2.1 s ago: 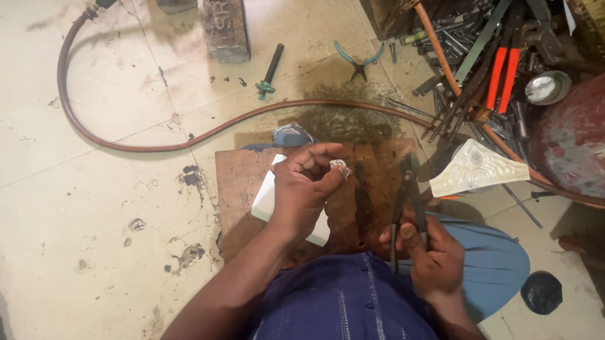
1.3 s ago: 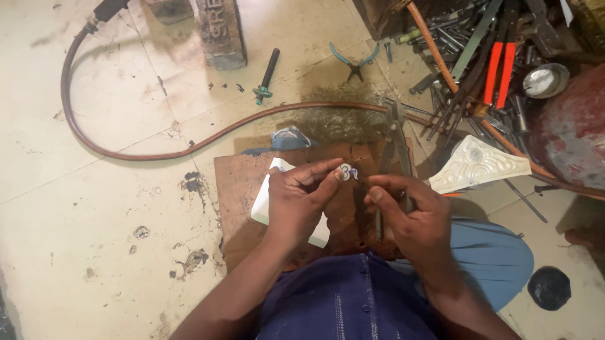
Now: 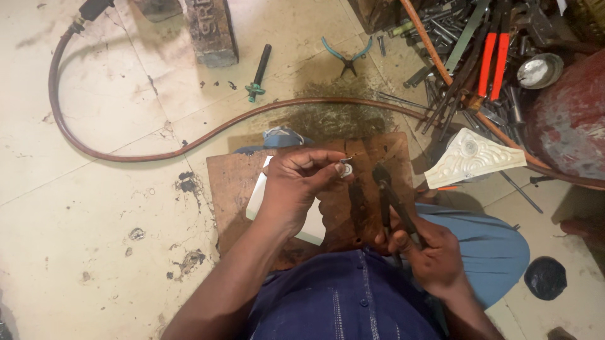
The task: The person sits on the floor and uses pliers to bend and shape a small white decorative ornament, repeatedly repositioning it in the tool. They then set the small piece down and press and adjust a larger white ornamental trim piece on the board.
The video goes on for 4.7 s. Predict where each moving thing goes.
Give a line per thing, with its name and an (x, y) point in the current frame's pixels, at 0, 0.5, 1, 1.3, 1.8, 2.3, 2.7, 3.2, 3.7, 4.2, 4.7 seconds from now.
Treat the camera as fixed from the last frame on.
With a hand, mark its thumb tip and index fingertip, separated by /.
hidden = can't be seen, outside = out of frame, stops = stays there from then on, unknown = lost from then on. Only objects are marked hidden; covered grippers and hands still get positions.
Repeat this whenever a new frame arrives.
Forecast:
small white and purple ornament: (346, 168) (344, 162) (350, 166) (353, 170) (353, 171) (353, 174) (355, 178) (354, 175) (349, 179) (350, 179) (350, 166)
dark metal pliers: (392, 203) (373, 192) (376, 195) (384, 202) (380, 204) (384, 209) (386, 212) (383, 210) (372, 211) (372, 215) (391, 206)
left hand: (339, 167)/(342, 156) (335, 161)/(340, 155) (343, 161)/(348, 155) (346, 164)/(351, 158) (344, 162)/(352, 157) (347, 165)/(352, 162) (351, 173)/(353, 167) (346, 168)/(354, 161) (341, 170)/(347, 166) (341, 172)/(348, 167) (341, 160)/(348, 147)
right hand: (396, 234)/(389, 206) (376, 223)/(374, 199) (376, 223)/(372, 205) (386, 235)/(384, 223) (388, 238)/(385, 236) (395, 244)/(386, 221) (397, 249)/(390, 228) (394, 244)/(386, 232) (384, 247)/(371, 234) (379, 249)/(368, 232) (393, 241)/(392, 193)

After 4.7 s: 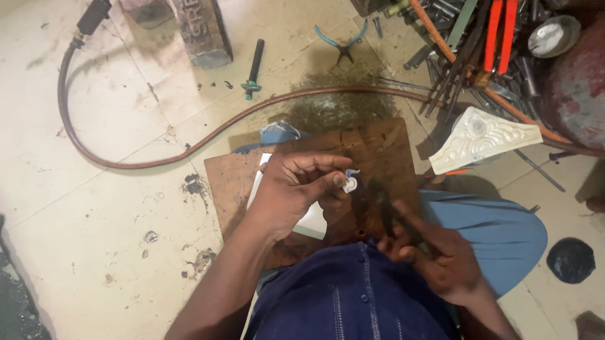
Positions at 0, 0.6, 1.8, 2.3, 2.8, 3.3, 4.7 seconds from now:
small white and purple ornament: (350, 181) (358, 208) (358, 188) (324, 170) (314, 158) (317, 162) (315, 163)
dark metal pliers: (393, 215) (393, 161) (385, 159) (397, 176) (354, 197) stops
left hand: (341, 177)/(347, 163) (348, 203)/(347, 178) (358, 197)/(354, 193) (321, 171)/(324, 175) (310, 158)/(312, 166) (317, 164)/(321, 172) (313, 167)/(317, 174)
right hand: (396, 250)/(394, 202) (373, 206)/(371, 203) (368, 184)/(363, 189) (383, 203)/(388, 167) (359, 230)/(355, 225) (355, 229)/(356, 236) (359, 230)/(356, 216)

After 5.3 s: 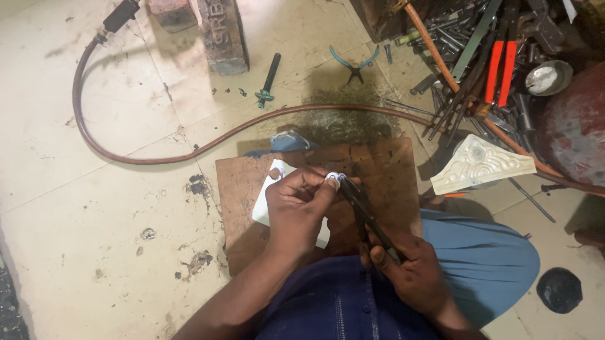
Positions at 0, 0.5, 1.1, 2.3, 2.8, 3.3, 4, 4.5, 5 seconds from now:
small white and purple ornament: (335, 178) (334, 183) (338, 171) (319, 130) (364, 148) (371, 148) (356, 143) (358, 150) (356, 153)
dark metal pliers: (365, 218) (364, 222) (368, 217) (388, 204) (434, 203) (436, 247) (387, 200) (380, 203) (379, 204)
left hand: (332, 180)/(336, 187) (332, 185)/(333, 193) (336, 177)/(339, 181) (311, 137)/(312, 139) (356, 151)/(360, 154) (366, 150)/(366, 151) (347, 146)/(353, 151) (352, 153)/(358, 160) (350, 156)/(356, 166)
right hand: (371, 250)/(365, 232) (373, 256)/(365, 240) (369, 250)/(367, 239) (406, 242)/(380, 228) (446, 238)/(415, 207) (421, 263)/(432, 235) (388, 234)/(377, 225) (386, 235)/(373, 219) (382, 235)/(372, 232)

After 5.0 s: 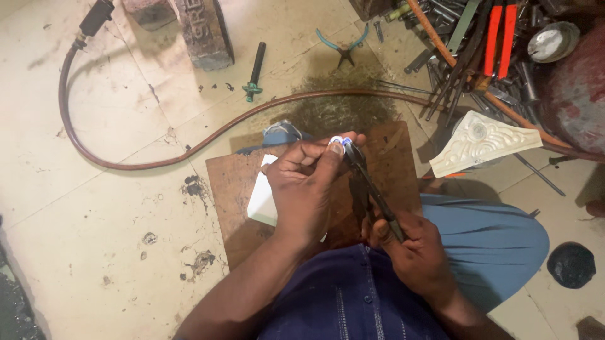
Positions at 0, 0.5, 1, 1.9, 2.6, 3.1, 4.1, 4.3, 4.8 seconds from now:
small white and purple ornament: (340, 143) (336, 144) (335, 149) (332, 158) (336, 172) (338, 176) (332, 194) (331, 196) (327, 205)
dark metal pliers: (371, 192) (367, 192) (368, 197) (368, 206) (371, 214) (373, 219) (370, 232) (370, 234) (371, 241)
left hand: (335, 147)/(341, 156) (330, 148)/(333, 159) (329, 150)/(327, 161) (328, 159)/(325, 169) (328, 166)/(325, 145) (331, 171)/(337, 172) (328, 191)/(325, 195) (330, 195)/(321, 198) (326, 209)/(318, 208)
right hand: (375, 223)/(366, 221) (372, 226)/(367, 224) (378, 231)/(363, 213) (383, 241)/(361, 216) (380, 249)/(370, 238) (380, 253)/(374, 234) (386, 268)/(372, 250) (388, 271)/(374, 254) (388, 278)/(375, 262)

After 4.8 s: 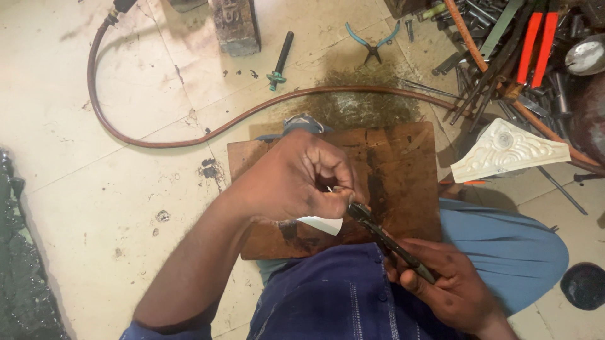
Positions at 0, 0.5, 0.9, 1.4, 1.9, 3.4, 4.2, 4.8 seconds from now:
small white and purple ornament: (349, 199) (358, 178) (361, 178) (358, 190) (355, 197) (369, 167) (387, 182) (388, 177)
dark metal pliers: (386, 241) (389, 230) (392, 231) (386, 242) (384, 246) (451, 171) (428, 148) (444, 142)
left hand: (347, 203)/(340, 201) (352, 187)/(360, 182) (356, 179)/(362, 179) (353, 193)/(356, 191) (352, 202)/(352, 200) (361, 171)/(371, 168) (381, 189)/(390, 182) (383, 187)/(392, 175)
right hand: (401, 279)/(388, 262) (400, 271)/(389, 248) (403, 271)/(389, 242) (402, 279)/(387, 265) (401, 286)/(389, 273) (413, 220)/(415, 192) (407, 199)/(399, 189) (402, 193)/(402, 179)

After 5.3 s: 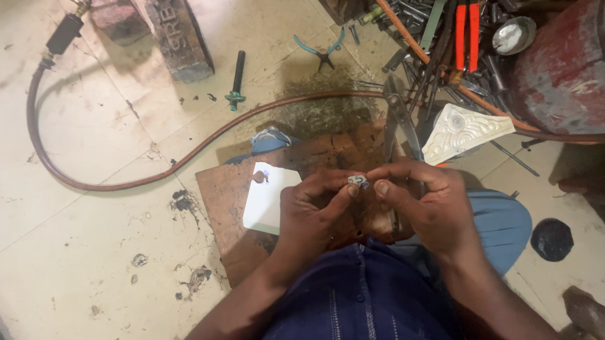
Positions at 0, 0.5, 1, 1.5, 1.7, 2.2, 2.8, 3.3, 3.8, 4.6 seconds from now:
small white and purple ornament: (358, 180) (363, 196) (366, 199) (370, 178) (365, 181) (337, 146) (343, 151) (344, 151) (342, 153) (344, 170)
dark metal pliers: (401, 137) (391, 139) (393, 148) (397, 161) (392, 165) (375, 198) (372, 197) (374, 197) (373, 199) (376, 218)
left hand: (353, 188)/(359, 180) (362, 199)/(358, 196) (359, 194)/(355, 193) (356, 190)/(362, 183) (359, 188)/(362, 186) (332, 153)/(336, 154) (339, 161)/(342, 160) (340, 160)/(344, 159) (338, 163)/(341, 165) (337, 173)/(338, 172)
right hand: (379, 188)/(373, 176) (375, 192)/(374, 188) (379, 200)/(377, 196) (386, 185)/(380, 184) (379, 187)/(371, 183) (377, 224)/(371, 207) (372, 226)/(368, 226) (375, 226)/(370, 222) (374, 229)/(373, 218) (378, 241)/(378, 232)

